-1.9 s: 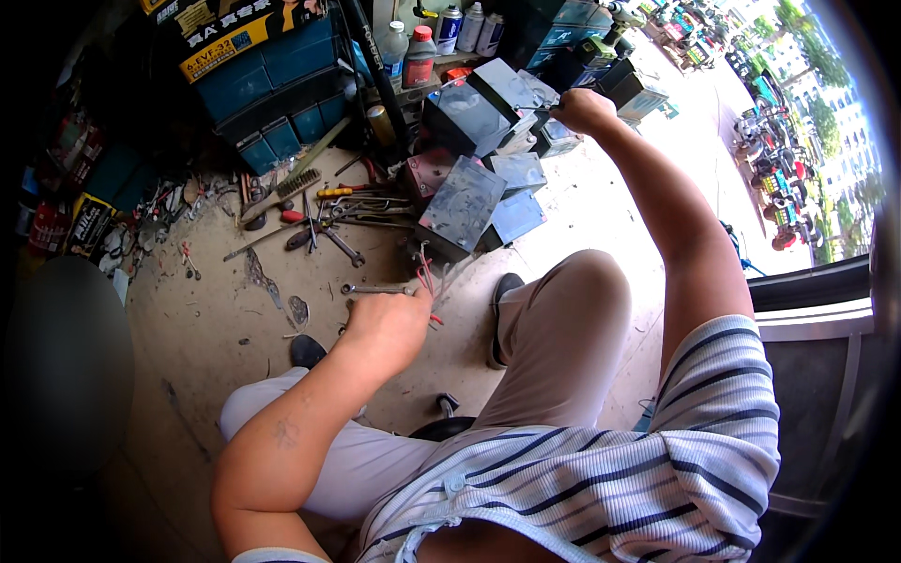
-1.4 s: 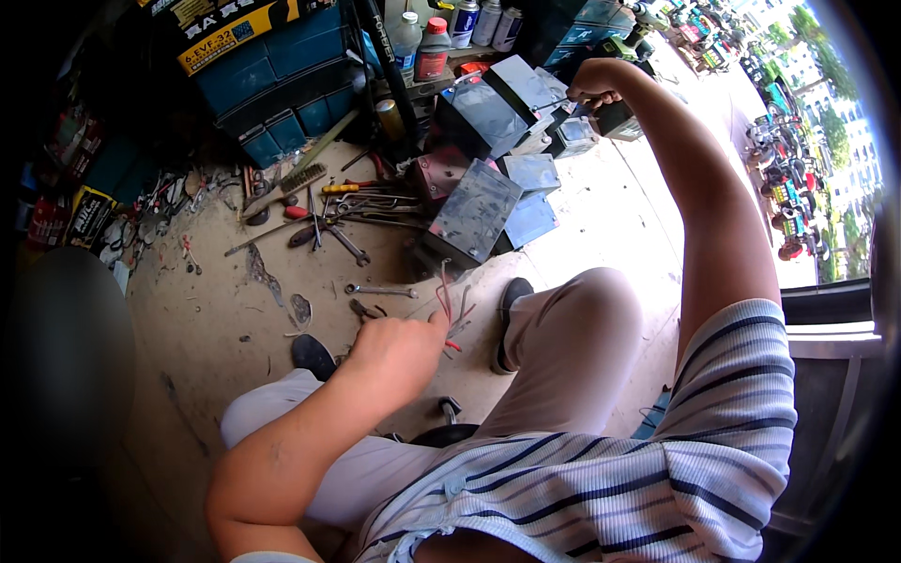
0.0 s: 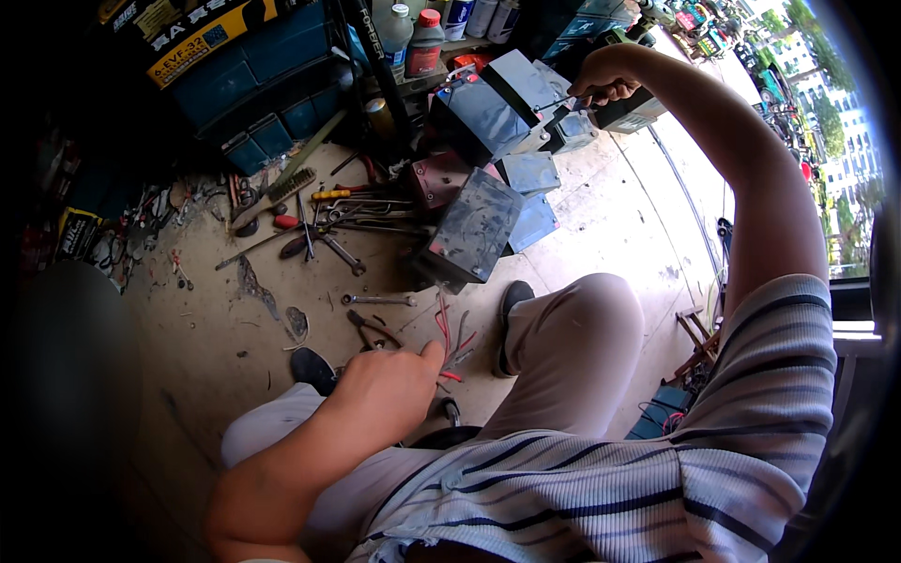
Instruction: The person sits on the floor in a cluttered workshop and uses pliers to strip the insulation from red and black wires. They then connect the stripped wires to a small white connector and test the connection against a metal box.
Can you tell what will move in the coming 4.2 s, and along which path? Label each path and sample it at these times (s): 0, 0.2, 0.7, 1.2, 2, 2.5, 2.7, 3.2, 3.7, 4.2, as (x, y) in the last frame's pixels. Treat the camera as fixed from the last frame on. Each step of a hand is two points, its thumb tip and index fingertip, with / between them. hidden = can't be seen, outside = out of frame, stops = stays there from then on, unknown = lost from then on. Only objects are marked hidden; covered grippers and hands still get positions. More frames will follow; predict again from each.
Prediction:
bundle of red and black wires: (448, 350) (432, 357) (439, 355) (415, 350) (336, 326) (331, 312) (352, 324) (287, 271) (472, 239) (493, 183)
dark-handled screwdriver: (563, 101) (565, 103) (567, 103) (467, 187) (359, 291) (370, 299) (370, 299) (370, 299) (370, 299) hidden
metal T-handle socket wrench: (329, 227) (329, 227) (329, 227) (329, 227) (329, 227) (325, 224) (309, 236) (381, 196) (612, 152) (617, 119)
left hand: (424, 383)/(415, 368) (410, 392)/(401, 378) (418, 393)/(406, 380) (401, 389)/(397, 374) (358, 398)/(333, 364) (346, 388)/(341, 374) (373, 391)/(338, 332) (318, 294)/(300, 278) (488, 269)/(467, 255) (490, 207)/(483, 199)
right hand: (568, 97)/(594, 105) (573, 101)/(598, 107) (578, 103)/(594, 91) (559, 92)/(559, 80) (349, 286)/(361, 274) (318, 227)/(317, 227) (316, 246)/(316, 244) (369, 208)/(386, 223) (629, 156)/(623, 147) (638, 126)/(633, 123)

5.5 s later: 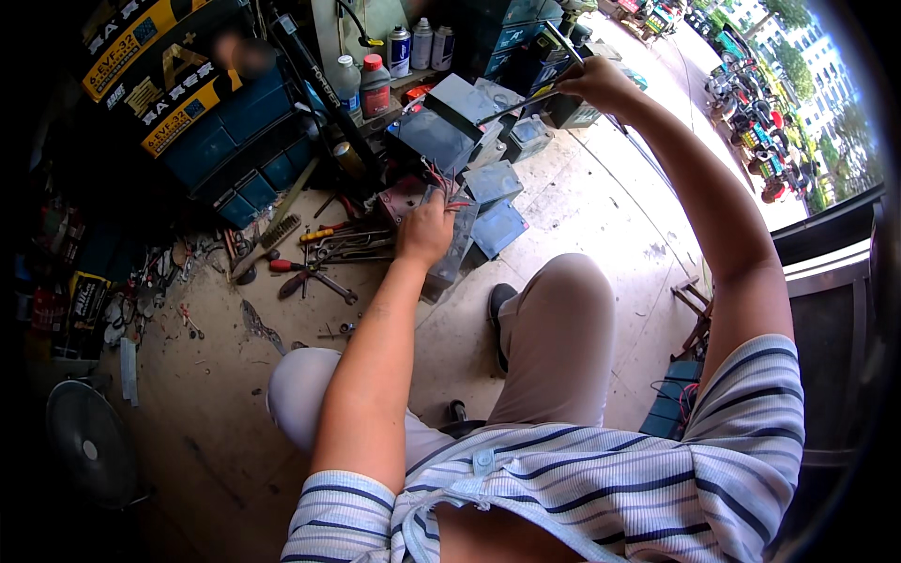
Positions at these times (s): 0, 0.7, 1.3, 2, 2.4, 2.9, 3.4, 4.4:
bundle of red and black wires: (443, 190) (438, 194) (432, 192) (446, 193) (445, 195) (449, 194) (451, 195) (436, 90)
metal T-handle socket wrench: (536, 99) (541, 75) (498, 74) (510, 77) (507, 79) (487, 75) (499, 64) (506, 76)
left hand: (451, 207)/(439, 204) (445, 208)/(434, 199) (445, 209)/(433, 201) (452, 214)/(442, 207) (451, 215)/(440, 209) (455, 215)/(443, 207) (460, 216)/(448, 210) (441, 102)/(438, 98)
right hand: (557, 86)/(557, 83) (548, 69)/(563, 69) (514, 57)/(530, 56) (508, 45)/(517, 42) (511, 49)/(514, 45) (479, 56)/(496, 44) (511, 26)/(509, 20) (519, 47)/(532, 48)

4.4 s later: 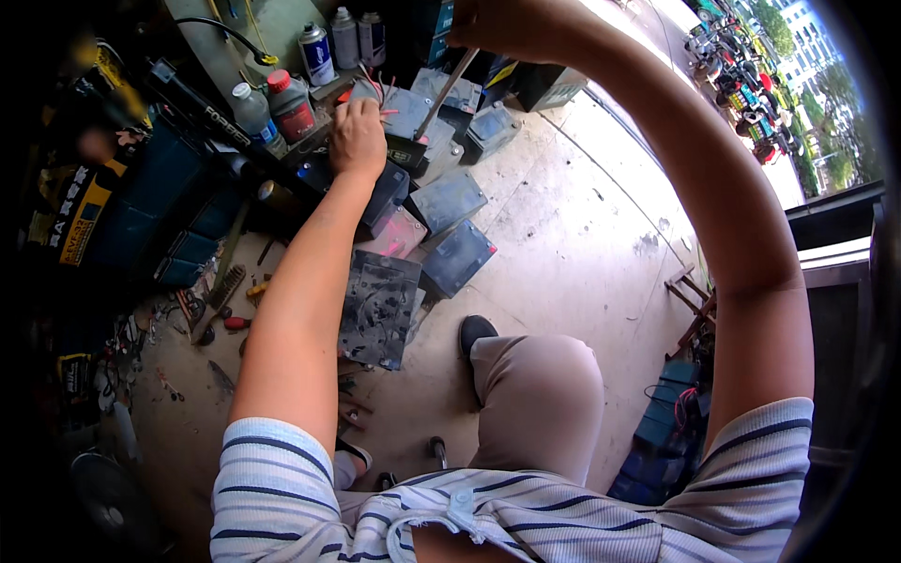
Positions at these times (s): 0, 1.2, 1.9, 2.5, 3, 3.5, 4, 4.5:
bundle of red and black wires: (372, 99) (399, 93) (275, 329) (336, 304) (397, 264) stops
metal T-handle socket wrench: (453, 77) (467, 77) (489, 62) (466, 62) (464, 57) (472, 70) (485, 60) (485, 77)
left hand: (379, 113)/(375, 107) (390, 109)/(381, 105) (281, 312)/(299, 329) (359, 324)/(347, 310) (412, 291)/(397, 280) (405, 290)/(392, 280) stops
right hand: (464, 35)/(488, 32) (466, 34)/(504, 25) (539, 4)/(541, 24) (508, 7)/(484, 1) (481, 0)/outside (535, 9)/(493, 6) (521, 7)/outside (542, 12)/(518, 8)

